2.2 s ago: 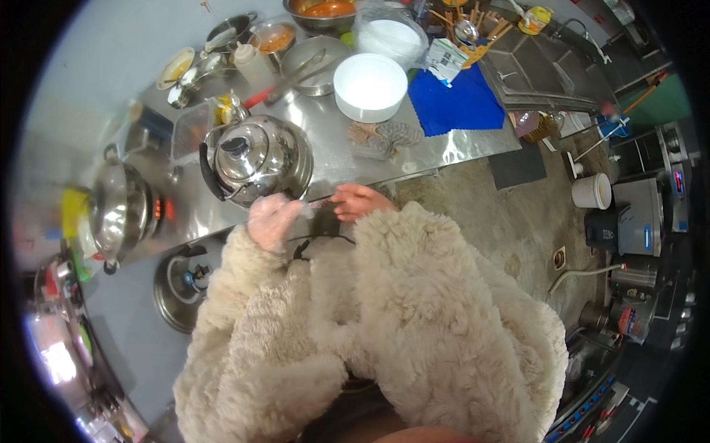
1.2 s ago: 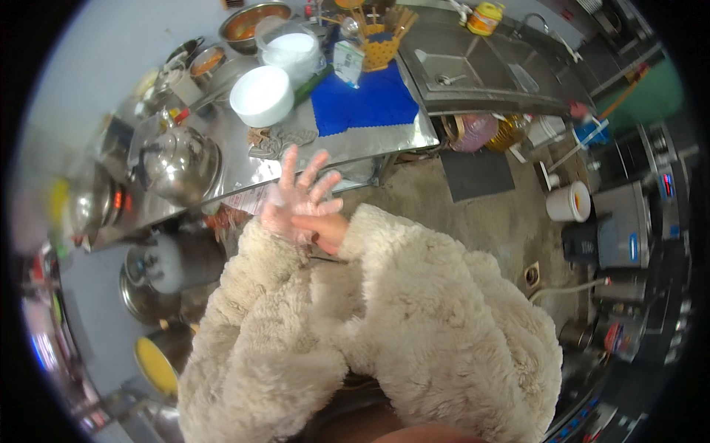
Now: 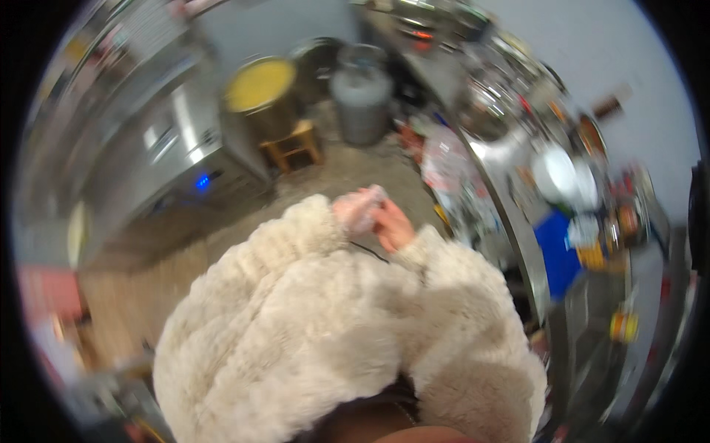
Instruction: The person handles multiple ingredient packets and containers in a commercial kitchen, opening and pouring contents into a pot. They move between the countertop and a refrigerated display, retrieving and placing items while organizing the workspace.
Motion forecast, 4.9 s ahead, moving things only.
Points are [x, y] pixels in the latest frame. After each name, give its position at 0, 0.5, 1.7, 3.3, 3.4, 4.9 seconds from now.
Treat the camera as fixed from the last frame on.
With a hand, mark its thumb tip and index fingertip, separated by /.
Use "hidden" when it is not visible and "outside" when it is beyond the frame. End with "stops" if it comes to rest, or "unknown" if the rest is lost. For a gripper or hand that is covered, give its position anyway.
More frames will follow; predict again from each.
stainless steel fridge door: [109, 255] [109, 255] hidden [116, 274] [116, 273] [124, 290]
left hand: [371, 204]/[373, 207] [283, 226]/[290, 227] [101, 403]/[84, 387] [79, 324]/[82, 331] [78, 324]/[80, 330] [104, 304]/[103, 298]
right hand: [374, 207]/[362, 193] [277, 218]/[261, 235] unknown

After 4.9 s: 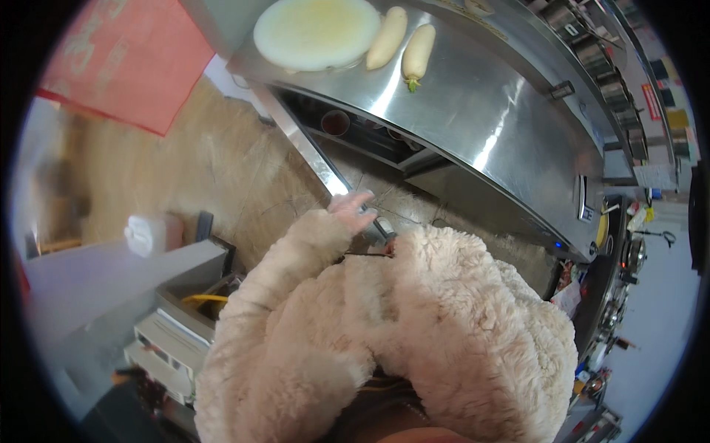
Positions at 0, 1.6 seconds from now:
stainless steel fridge door: [319, 166] [259, 177]
left hand: [368, 215]/[364, 198] [240, 244]/[219, 239]
right hand: [370, 236]/[375, 224] [355, 138]/[357, 140]

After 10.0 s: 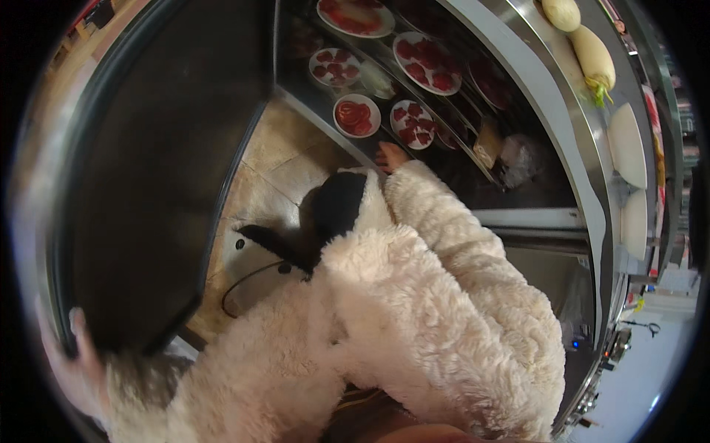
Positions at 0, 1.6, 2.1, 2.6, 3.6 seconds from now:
stainless steel fridge door: [153, 177] hidden hidden [134, 180] [139, 222]
right hand: [379, 139]/[379, 144] outside [417, 3]/[425, 1] [458, 32]/[465, 30] [589, 368]/[601, 367]

